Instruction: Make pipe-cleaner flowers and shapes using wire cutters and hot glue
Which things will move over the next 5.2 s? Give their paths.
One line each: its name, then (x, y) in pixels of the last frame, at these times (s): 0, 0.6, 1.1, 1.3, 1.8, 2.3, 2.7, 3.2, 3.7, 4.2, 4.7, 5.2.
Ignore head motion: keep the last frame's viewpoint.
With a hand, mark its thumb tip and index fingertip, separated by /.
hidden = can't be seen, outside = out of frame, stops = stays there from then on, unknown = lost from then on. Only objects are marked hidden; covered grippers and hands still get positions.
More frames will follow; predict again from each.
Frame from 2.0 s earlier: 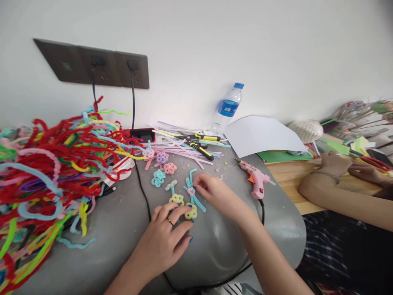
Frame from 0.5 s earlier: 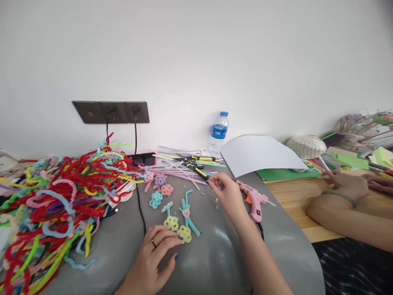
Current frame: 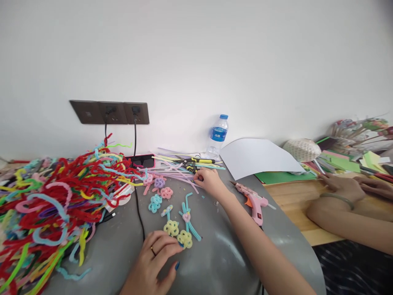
left hand: (170, 257)/(183, 252) (170, 259)/(182, 254) (174, 257)/(186, 251) (175, 254)/(190, 249) (180, 256)/(190, 249) (184, 261)/(190, 252) (184, 262)/(190, 252) (182, 262)/(189, 252) (176, 260)/(187, 252) (119, 217)/(126, 213) (147, 205)/(155, 199) (168, 197)/(174, 196)
right hand: (198, 180)/(196, 182) (198, 176)/(197, 180) (199, 208)/(198, 213) (197, 218)/(195, 223) (194, 220)/(191, 225) (194, 222)/(191, 225) (195, 218)/(198, 220) (199, 214)/(212, 226) (204, 217)/(218, 234) (200, 219)/(216, 235) (209, 232)/(225, 249) (275, 231)/(291, 257)

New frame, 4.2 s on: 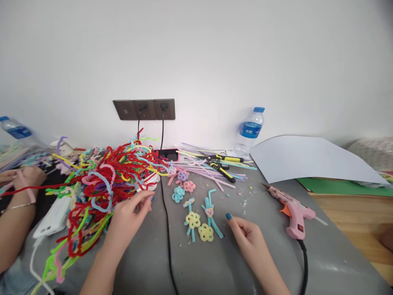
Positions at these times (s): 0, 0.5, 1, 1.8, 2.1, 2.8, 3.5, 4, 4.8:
yellow and black wire cutters: (221, 164) (221, 164) (221, 164) (221, 164) (221, 164) (221, 164) (218, 162) (224, 145) (241, 232)
short light-blue pipe-cleaner piece: (211, 193) (211, 193) (211, 193) (211, 193) (211, 193) (211, 193) (203, 178) (197, 175) (215, 194)
left hand: (149, 198)/(154, 196) (171, 193)/(179, 188) (191, 188)/(197, 189) (167, 192)/(178, 186) (168, 200)/(179, 192) (213, 184)/(214, 187) (203, 178)/(200, 172) (199, 176)/(194, 176) (208, 194)/(207, 201)
right hand: (224, 214)/(241, 234) (234, 229)/(251, 250) (323, 246)/(346, 282) (304, 241)/(309, 258) (299, 240)/(302, 256) (302, 244)/(305, 262) (216, 169)/(220, 157) (225, 154)/(232, 143) (236, 236)/(230, 231)

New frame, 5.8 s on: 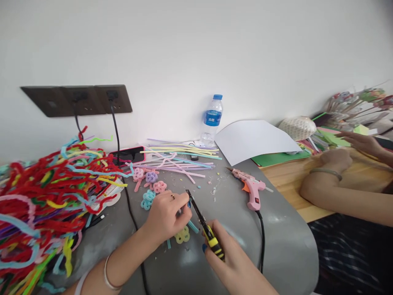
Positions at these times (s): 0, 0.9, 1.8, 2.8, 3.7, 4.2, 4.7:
yellow and black wire cutters: (208, 232) (212, 228) (207, 231) (200, 154) (185, 155) stops
short light-blue pipe-cleaner piece: (189, 203) (187, 197) (187, 201) hidden (171, 175) stops
left hand: (183, 202)/(180, 214) (181, 196)/(183, 205) (181, 198)/(184, 209) (159, 176)/(159, 175) (166, 179)/(175, 173) (171, 185)/(177, 185) (173, 188)/(176, 191)
right hand: (208, 250)/(207, 247) (210, 243)/(206, 239) (207, 250)/(207, 244) (191, 159)/(195, 156) (192, 178)/(188, 180) (187, 182)/(185, 186) (186, 184)/(184, 189)

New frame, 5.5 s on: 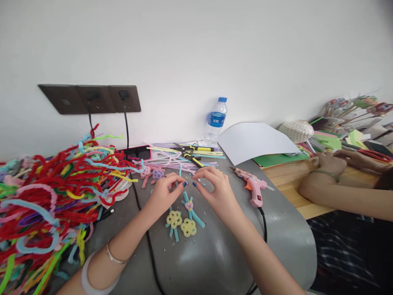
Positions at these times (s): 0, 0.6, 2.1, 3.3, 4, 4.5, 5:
left hand: (183, 183)/(187, 186) (185, 187)/(191, 189) (175, 185)/(179, 188) (171, 179)/(175, 180) stops
right hand: (199, 182)/(193, 181) (195, 187)/(194, 189) (198, 203)/(196, 206) (193, 178)/(191, 180) (188, 201)/(186, 206) (189, 197)/(185, 201) (187, 200)/(186, 205)

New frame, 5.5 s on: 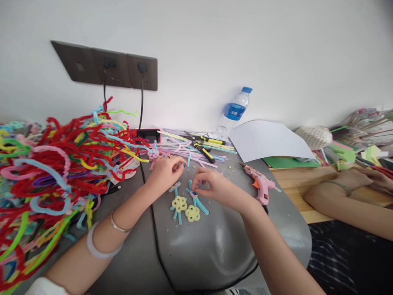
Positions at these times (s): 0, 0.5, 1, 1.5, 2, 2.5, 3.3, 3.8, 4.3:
right hand: (197, 189)/(194, 194) (194, 188)/(192, 193) (196, 189)/(193, 193) (197, 189)/(193, 191) (198, 187)/(194, 190) (197, 189)/(193, 190) (214, 180)/(212, 179) (216, 180)/(215, 183) (222, 184)/(215, 186)

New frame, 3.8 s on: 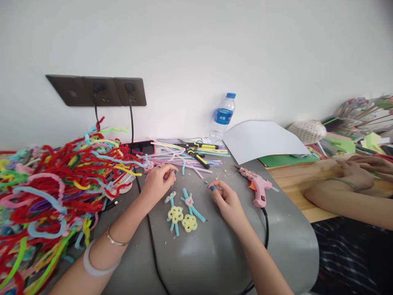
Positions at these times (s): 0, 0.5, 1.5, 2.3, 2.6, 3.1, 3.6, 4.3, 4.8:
left hand: (172, 172)/(177, 173) (170, 172)/(176, 169) (171, 174)/(177, 168) (171, 176)/(181, 173) (171, 176)/(178, 178) (163, 205)/(168, 217) (150, 207)/(164, 213) (124, 209)/(123, 198) (121, 195)/(126, 196)
right hand: (209, 187)/(210, 190) (216, 190)/(210, 192) (218, 191)/(212, 196) (216, 190)/(211, 198) (216, 190)/(211, 199) (214, 192)/(211, 200) (213, 193)/(210, 200) stops

